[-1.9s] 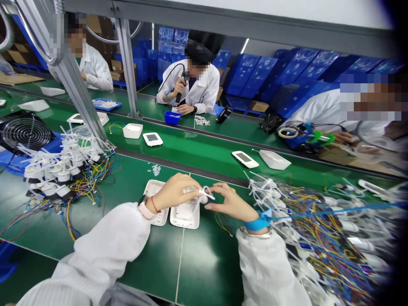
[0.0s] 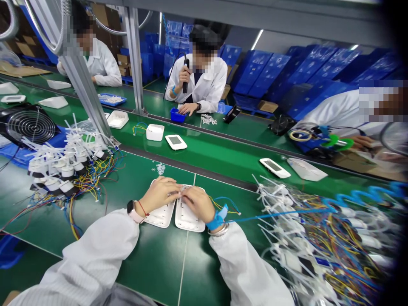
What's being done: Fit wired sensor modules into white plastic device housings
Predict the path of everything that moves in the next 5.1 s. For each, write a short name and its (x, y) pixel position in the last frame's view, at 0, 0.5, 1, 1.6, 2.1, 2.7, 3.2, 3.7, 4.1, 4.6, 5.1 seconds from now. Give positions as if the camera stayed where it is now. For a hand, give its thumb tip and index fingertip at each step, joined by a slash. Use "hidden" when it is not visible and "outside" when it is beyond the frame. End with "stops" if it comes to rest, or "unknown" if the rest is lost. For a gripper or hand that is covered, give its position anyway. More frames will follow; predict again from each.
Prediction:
wired module with tubes: (184, 192) (184, 191) (192, 192) (192, 193) (191, 192) (191, 192) (191, 193) (198, 194) (198, 194) (196, 193) (192, 194)
left hand: (181, 197)/(182, 193) (182, 207)/(184, 193) (181, 203)/(183, 194) (181, 204)/(183, 195) (180, 204)/(183, 195) (180, 204)/(183, 196) (186, 199)/(188, 194) (198, 202)/(191, 201) (198, 202)/(192, 203) (195, 197)/(193, 196) (186, 199)/(193, 190)
right hand: (183, 197)/(179, 197) (181, 198)/(179, 200) (205, 196)/(205, 196) (199, 199)/(203, 199) (200, 199)/(200, 199) (200, 200)/(200, 199) (199, 200)/(199, 198) (201, 200)/(200, 201) (201, 201)/(199, 202) (201, 199)/(200, 198) (201, 200)/(201, 203)

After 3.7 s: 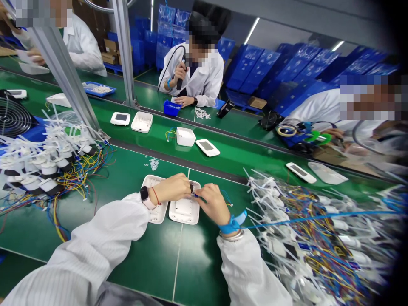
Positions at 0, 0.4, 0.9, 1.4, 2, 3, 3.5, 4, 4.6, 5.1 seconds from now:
white plastic housing: (184, 206) (184, 206) (184, 206) (184, 206) (184, 206) (180, 164) (145, 122) (143, 119) stops
white plastic housing: (142, 122) (142, 122) (142, 122) (142, 122) (142, 122) (142, 122) (142, 122) (160, 155) (181, 191) (180, 198)
wired module with tubes: (193, 189) (192, 188) (191, 187) (186, 189) (186, 190) (187, 154) (153, 123) hidden hidden hidden
left hand: (192, 197)/(186, 196) (193, 197)/(187, 198) (190, 192)/(187, 191) (181, 194)/(187, 185) (179, 194)/(187, 185) (149, 170)/(153, 161) (139, 162)/(142, 155) (140, 164)/(142, 162) (18, 174)/(6, 178) outside
right hand: (195, 194)/(194, 196) (195, 196)/(193, 197) (195, 194)/(195, 193) (195, 195)/(195, 198) (191, 201)/(192, 201) (190, 150)/(188, 152) (150, 120)/(151, 121) unknown

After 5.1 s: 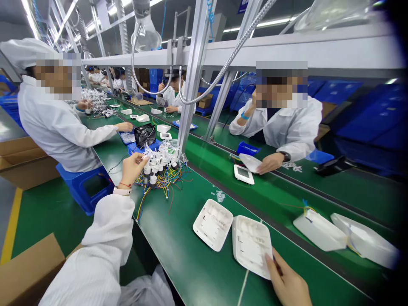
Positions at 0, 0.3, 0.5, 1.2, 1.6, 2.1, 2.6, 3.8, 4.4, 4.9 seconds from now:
white plastic housing: (252, 246) (252, 244) (253, 245) (255, 254) stops
wired module with tubes: (146, 166) (148, 141) (136, 140) (203, 218) (224, 226) (316, 273) (317, 270) (289, 257) (271, 237) (287, 248)
left hand: (149, 158)/(146, 157) (144, 130)/(138, 126) (140, 122)/(129, 113) (204, 218)/(205, 212) (224, 225)/(233, 220) (334, 268)/(336, 267) (342, 267)/(348, 267) (315, 254)/(319, 257) (286, 239)/(278, 236) (286, 239)/(275, 234)
right hand: (266, 256)/(266, 247) (266, 256)/(266, 245) (267, 256)/(269, 242) (228, 193)/(227, 195) (242, 188)/(240, 192) (342, 264)/(334, 264) (343, 260)/(340, 263) (322, 251)/(317, 239) (279, 240)/(273, 227) (292, 255)/(275, 250)

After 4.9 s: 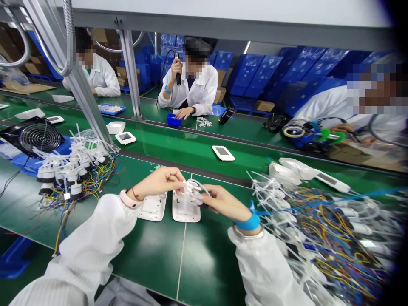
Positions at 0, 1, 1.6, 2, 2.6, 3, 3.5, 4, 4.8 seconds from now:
wired module with tubes: (192, 190) (182, 188) (179, 189) (179, 188) (179, 189) (185, 189) (186, 190) (191, 190) (190, 189)
left hand: (186, 185)/(184, 184) (175, 191)/(177, 189) (176, 196)/(176, 190) (176, 203)/(175, 191) (176, 203)/(176, 192) (176, 201)/(176, 191) (178, 198)/(176, 199) (189, 191)/(188, 191) (190, 192)/(188, 195)
right hand: (196, 193)/(190, 194) (187, 191)/(188, 191) (179, 194)/(176, 196) (179, 196)/(174, 195) (176, 198)/(174, 196) (194, 190)/(194, 189) (191, 191)/(189, 187) (192, 193)/(192, 189) (192, 195)/(191, 190)

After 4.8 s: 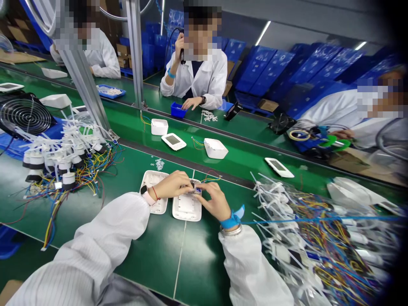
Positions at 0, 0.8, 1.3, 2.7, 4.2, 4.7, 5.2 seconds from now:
white plastic housing: (187, 203) (187, 203) (187, 203) (187, 203) (183, 159) (165, 123) (159, 123)
wired module with tubes: (194, 187) (189, 189) (189, 190) (195, 192) (176, 154) (162, 122) hidden
left hand: (194, 190)/(191, 193) (184, 189)/(188, 184) (184, 190)/(188, 184) (189, 202)/(196, 199) (178, 148)/(176, 151) (165, 122)/(165, 122) (86, 134)/(93, 131)
right hand: (195, 194)/(195, 189) (197, 196)/(196, 200) (198, 196)/(196, 202) (197, 203)/(195, 204) (215, 195)/(209, 191) (199, 194)/(194, 191) (168, 190)/(172, 174)

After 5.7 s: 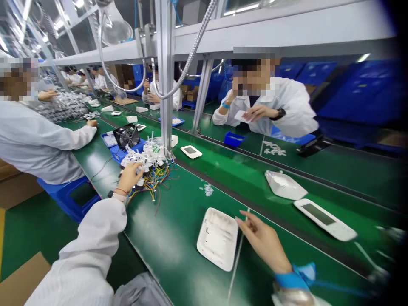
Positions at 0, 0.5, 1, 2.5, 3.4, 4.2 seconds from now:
wired module with tubes: (138, 174) (149, 199) (194, 189) (283, 242) (270, 222) (224, 245)
left hand: (143, 170)/(143, 166) (148, 188)/(146, 184) (192, 180)/(193, 172) (299, 237)/(305, 239) (284, 229)/(290, 224) (234, 241)/(226, 237)
right hand: (236, 218)/(235, 211) (214, 187)/(213, 189) (213, 189)/(213, 192) (308, 236)/(305, 234) (245, 225)/(253, 209) (223, 249)/(211, 239)

